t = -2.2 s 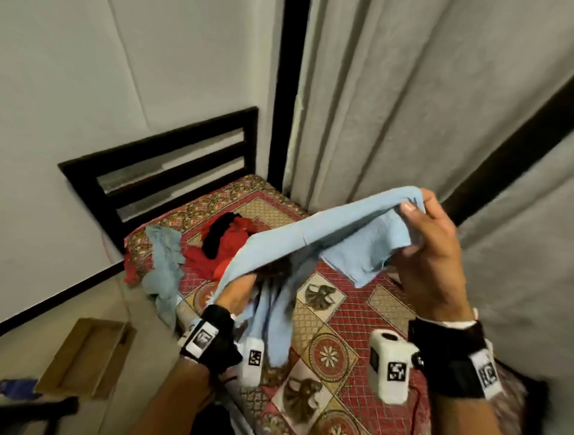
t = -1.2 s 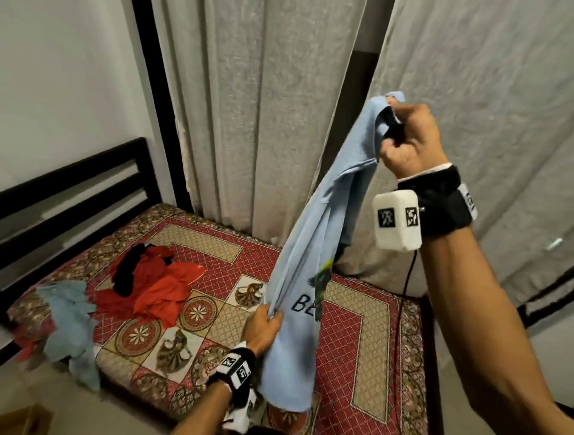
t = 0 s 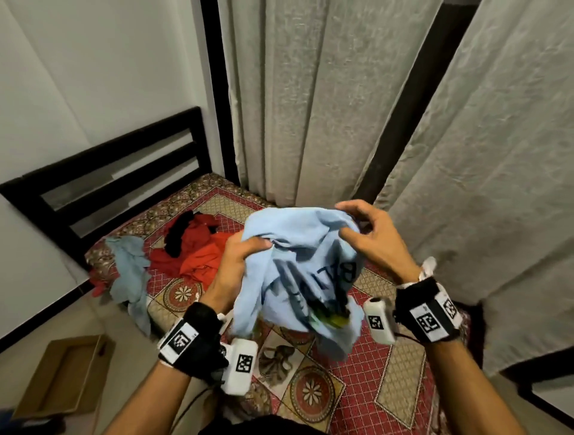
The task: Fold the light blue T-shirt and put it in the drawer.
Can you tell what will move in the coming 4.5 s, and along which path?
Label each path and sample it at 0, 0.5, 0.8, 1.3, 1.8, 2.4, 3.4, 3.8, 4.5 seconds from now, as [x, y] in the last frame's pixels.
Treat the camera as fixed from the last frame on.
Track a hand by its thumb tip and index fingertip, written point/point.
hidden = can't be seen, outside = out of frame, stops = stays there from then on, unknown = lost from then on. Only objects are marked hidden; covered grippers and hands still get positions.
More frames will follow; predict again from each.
light blue printed T-shirt: [300, 269] [297, 274] [297, 263] [294, 295] [277, 320] [258, 305] [284, 294] [283, 295] [205, 232]
left hand: [277, 246]/[285, 236] [309, 237]/[313, 242] [274, 314]/[273, 286] [202, 281]/[217, 281] [255, 275]/[252, 269] [180, 303]/[194, 288] [203, 246]/[214, 240] [197, 259]/[211, 255] [84, 214]/[93, 206]
right hand: [341, 228]/[336, 209] [325, 199]/[323, 199] [376, 157]/[372, 158] [388, 199]/[381, 203] [354, 329]/[370, 328] [324, 271]/[313, 264] [415, 298]/[407, 294] [400, 283]/[397, 281] [302, 157]/[299, 152]

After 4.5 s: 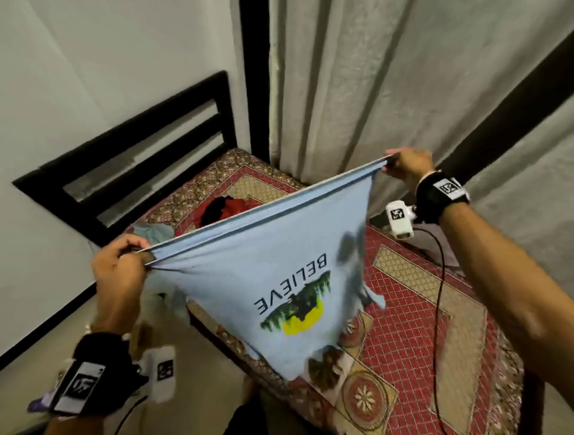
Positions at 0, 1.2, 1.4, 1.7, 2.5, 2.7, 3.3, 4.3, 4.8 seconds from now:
light blue printed T-shirt: [283, 269] [337, 337] [337, 340] [337, 343] [347, 344] [348, 348] [345, 350] [341, 346] [340, 373]
right hand: [389, 159]/[386, 153] [450, 319]/[449, 317] unknown

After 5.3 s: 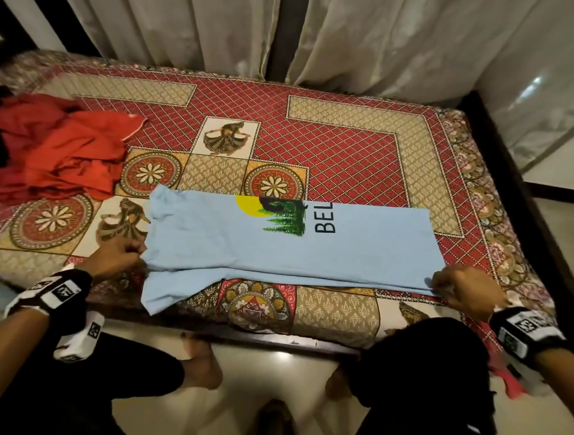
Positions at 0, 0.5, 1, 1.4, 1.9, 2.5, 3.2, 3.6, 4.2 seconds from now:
light blue printed T-shirt: [287, 242] [279, 243] [279, 243] [279, 243] [267, 246] [265, 240] [271, 240] [269, 242] [270, 249]
left hand: [140, 268]/[140, 268] [254, 278]/[260, 263] [254, 248]/[260, 245] [172, 217]/[167, 206] [161, 219]/[171, 213] [172, 208]/[175, 220] [185, 199]/[185, 196] [197, 223]/[201, 206] [166, 276]/[152, 278]
right hand: [434, 291]/[437, 290] [391, 243]/[387, 230] [384, 215]/[395, 204] [270, 244]/[284, 222] [207, 245]/[227, 236] [224, 236]/[224, 228] [237, 227]/[235, 223] [211, 244]/[234, 222] [217, 278]/[224, 275]

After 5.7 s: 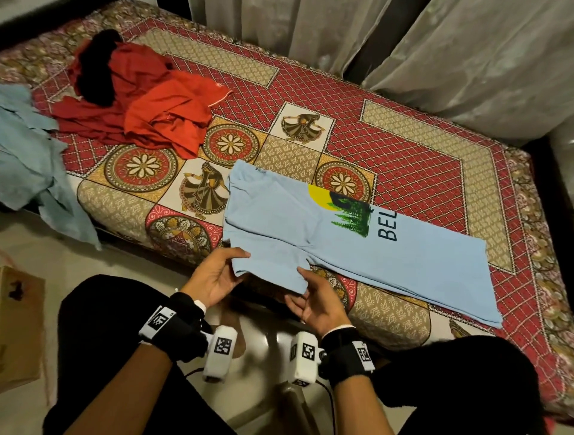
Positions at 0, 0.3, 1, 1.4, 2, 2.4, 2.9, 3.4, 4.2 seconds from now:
light blue printed T-shirt: [350, 247] [358, 239] [348, 230] [346, 243] [362, 230] [322, 226] [320, 228] [389, 252] [333, 235]
left hand: [250, 258]/[253, 247] [263, 183]/[264, 181] [394, 279]/[395, 262] unknown
right hand: [295, 272]/[293, 272] [328, 216]/[309, 223] [461, 230]/[457, 233] [478, 243]/[482, 251] [473, 209]/[476, 209] [375, 200]/[378, 205] [409, 220]/[417, 225] [481, 247]/[484, 251] [331, 177]/[335, 188]

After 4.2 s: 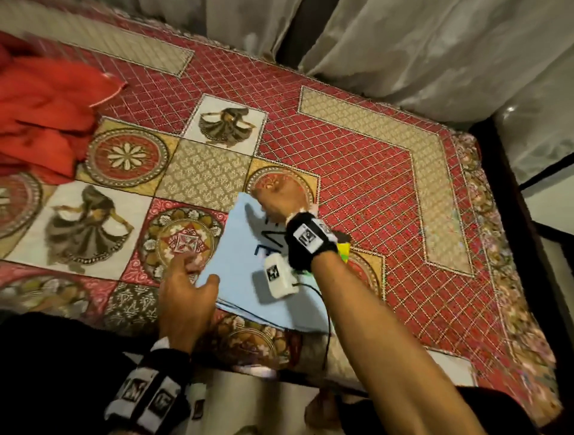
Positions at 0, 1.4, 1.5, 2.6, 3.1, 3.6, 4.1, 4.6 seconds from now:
light blue printed T-shirt: [269, 265] [282, 268] [282, 267] hidden hidden hidden hidden hidden
left hand: [210, 272]/[198, 257] [229, 263]/[208, 235] [231, 260]/[216, 243] unknown
right hand: [256, 194]/[264, 206] [332, 308]/[354, 301] [325, 309]/[341, 304] unknown

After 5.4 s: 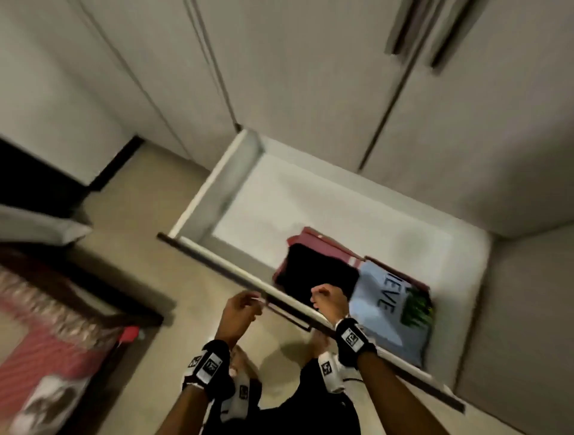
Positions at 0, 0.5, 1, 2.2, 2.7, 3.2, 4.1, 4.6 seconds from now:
left hand: [255, 312]/[259, 303] outside outside outside outside outside outside unknown
right hand: [311, 296]/[306, 300] [84, 351]/[81, 358] outside outside outside unknown

